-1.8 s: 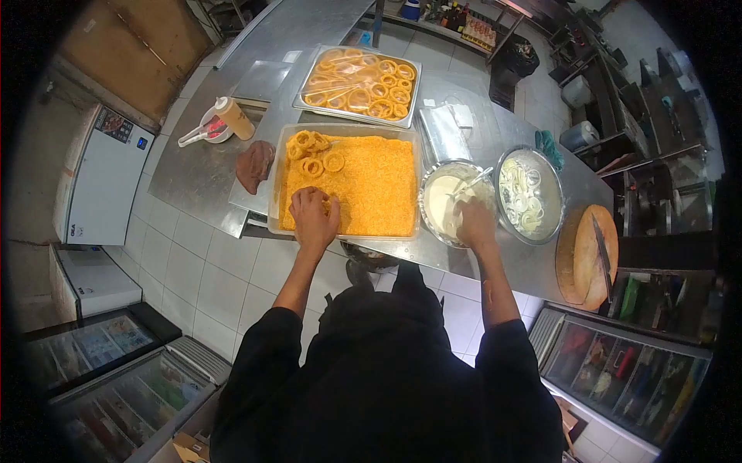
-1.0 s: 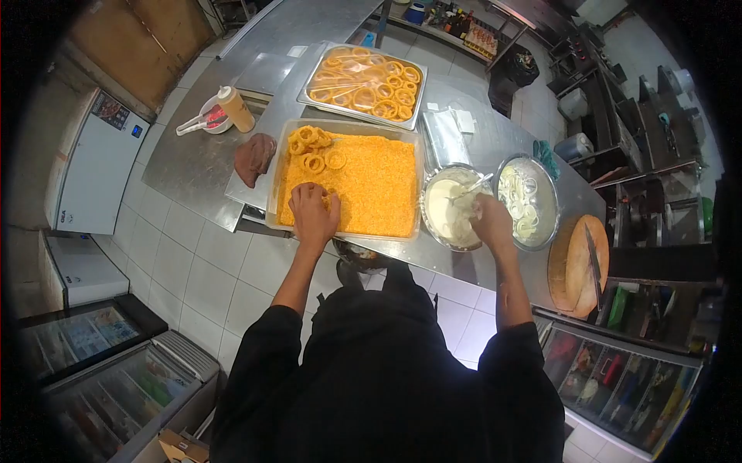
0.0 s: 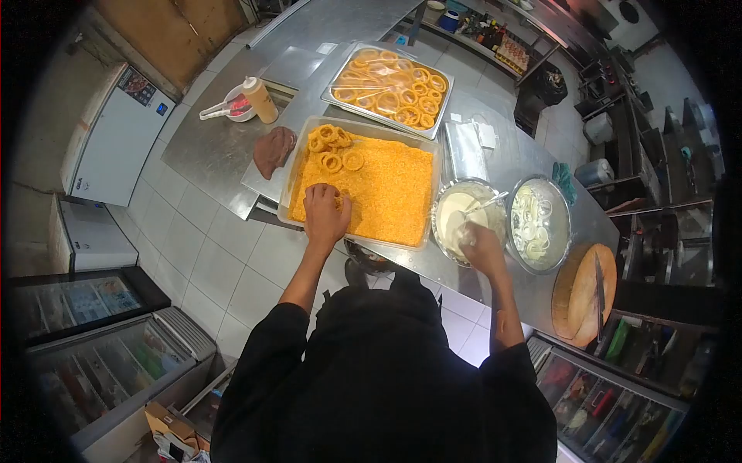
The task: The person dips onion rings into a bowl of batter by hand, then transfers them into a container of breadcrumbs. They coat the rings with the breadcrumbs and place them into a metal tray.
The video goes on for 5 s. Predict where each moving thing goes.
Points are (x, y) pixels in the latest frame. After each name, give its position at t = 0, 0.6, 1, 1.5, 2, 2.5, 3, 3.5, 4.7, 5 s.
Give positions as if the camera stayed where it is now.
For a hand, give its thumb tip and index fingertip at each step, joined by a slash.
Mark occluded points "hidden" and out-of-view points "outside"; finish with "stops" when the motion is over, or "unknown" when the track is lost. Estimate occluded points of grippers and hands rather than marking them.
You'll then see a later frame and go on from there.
small onion ring: (466, 235) (408, 195) (394, 199) (394, 199) hidden hidden hidden hidden hidden hidden
left hand: (346, 196)/(336, 192) (345, 196)/(335, 188) (396, 228)/(356, 201) (377, 214)/(370, 182) (380, 220)/(372, 190) (420, 189)/(418, 166) (393, 201)/(391, 192) (391, 219)/(390, 212) stops
right hand: (465, 235)/(472, 218) (423, 213)/(429, 196) (469, 220)/(476, 209) (467, 226)/(474, 215) stops

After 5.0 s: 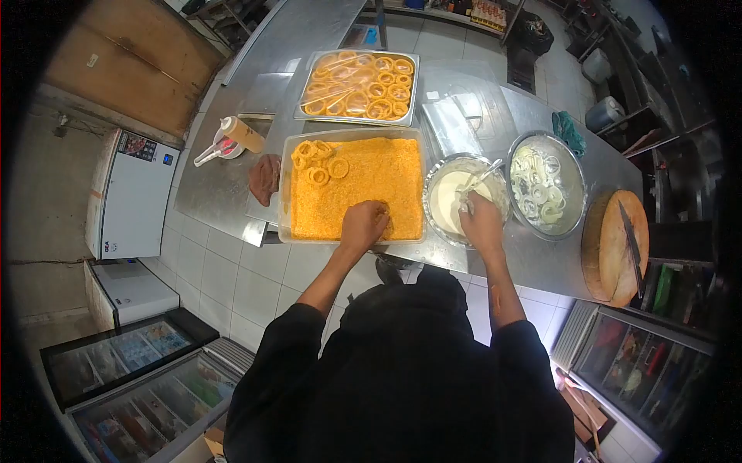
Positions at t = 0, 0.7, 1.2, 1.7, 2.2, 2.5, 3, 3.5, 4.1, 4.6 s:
small onion ring: hidden hidden hidden hidden hidden hidden (387, 199) (381, 200) (374, 192) (341, 172)
left hand: (387, 214)/(383, 205) (360, 201)/(376, 210) (365, 250)/(384, 258) (383, 258)/(387, 266) (379, 232)/(355, 204) (378, 212)/(368, 196) (390, 212)/(384, 188) (376, 211)/(358, 180) (391, 216)/(382, 200) (355, 168)/(353, 177)

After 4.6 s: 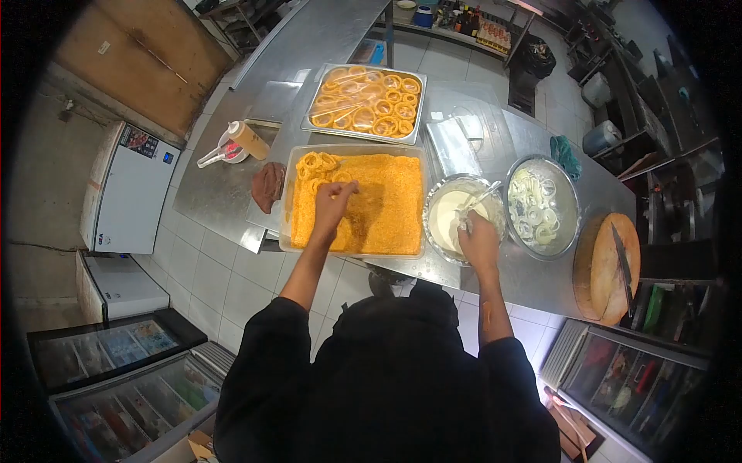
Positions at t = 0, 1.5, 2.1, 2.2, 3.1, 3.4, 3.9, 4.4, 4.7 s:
small onion ring: hidden hidden (459, 199) (469, 197) (468, 213) (468, 234) (462, 232) (459, 227) (456, 228)
left hand: (360, 182)/(357, 191) (363, 219)/(352, 211) stops
right hand: (462, 226)/(467, 215) (459, 199)/(457, 195) (455, 202)/(464, 183) (463, 198)/(469, 180) (467, 219)/(469, 201) (461, 234)/(462, 216) (457, 236)/(459, 217) stops

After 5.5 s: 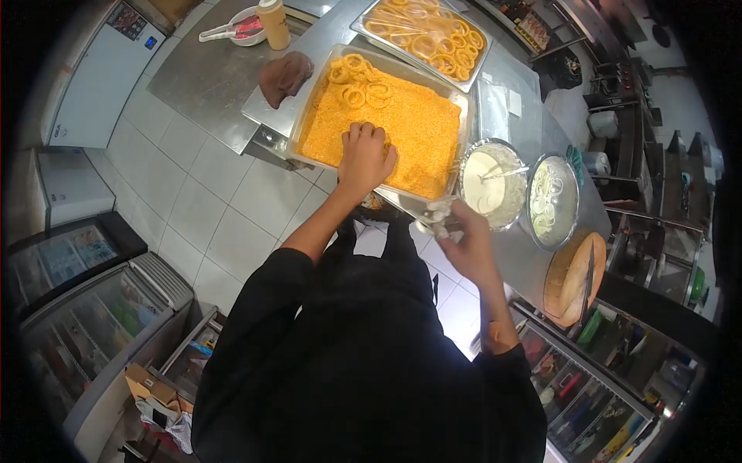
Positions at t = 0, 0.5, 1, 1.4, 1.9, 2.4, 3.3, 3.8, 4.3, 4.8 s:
small onion ring: (438, 212) (406, 206) (499, 188) (486, 201) (490, 196) (491, 189) (478, 192) (477, 193) (482, 184) (481, 188)
right hand: (439, 226)/(441, 206) (409, 221)/(410, 202) (493, 195)/(498, 182) (487, 202)/(488, 193) (488, 202)/(494, 191) (494, 199)/(500, 183) (475, 197)/(487, 178) (478, 194)/(489, 177) (477, 187)/(492, 168) (476, 204)/(480, 183)

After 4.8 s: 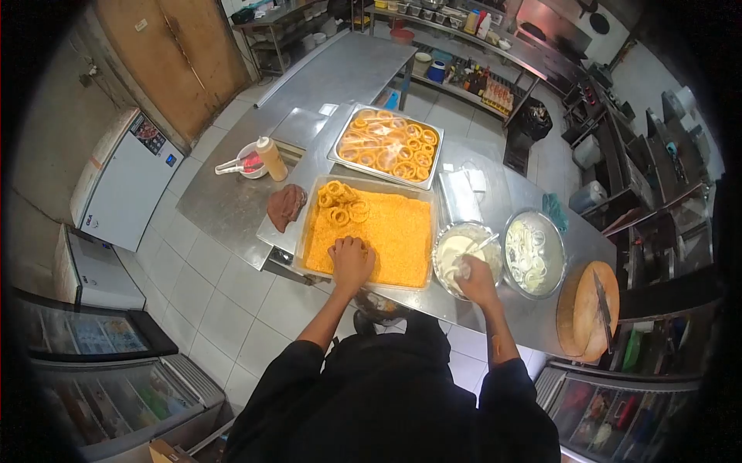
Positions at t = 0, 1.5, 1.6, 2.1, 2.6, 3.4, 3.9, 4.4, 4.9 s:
small onion ring: (460, 266) (402, 252) (402, 252) hidden hidden hidden hidden hidden hidden
left hand: (370, 248)/(361, 246) (386, 276)/(364, 242) (383, 275)/(365, 243) (395, 272)/(386, 236) (401, 246)/(402, 233) (401, 235)/(402, 230) (403, 222)/(410, 206) (409, 230)/(411, 225) (420, 263)/(411, 244)
right hand: (455, 281)/(456, 262) (426, 263)/(432, 238) (442, 260)/(449, 238) (461, 268)/(468, 254) stops

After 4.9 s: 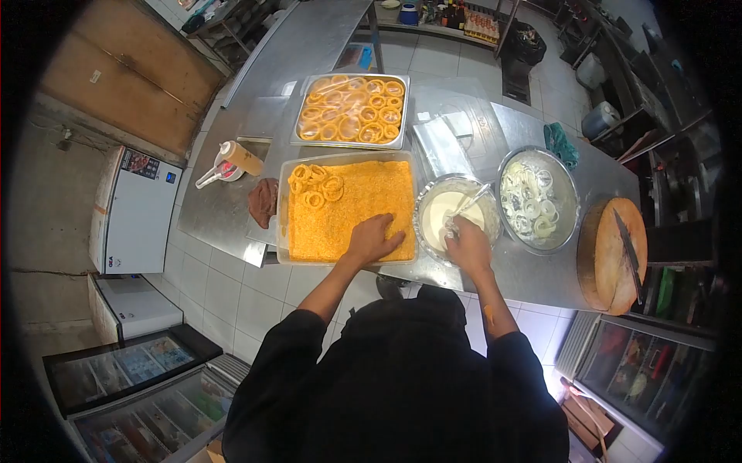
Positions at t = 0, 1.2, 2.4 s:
left hand: (404, 232)/(393, 213) (387, 239)/(374, 223) (385, 238)/(374, 218)

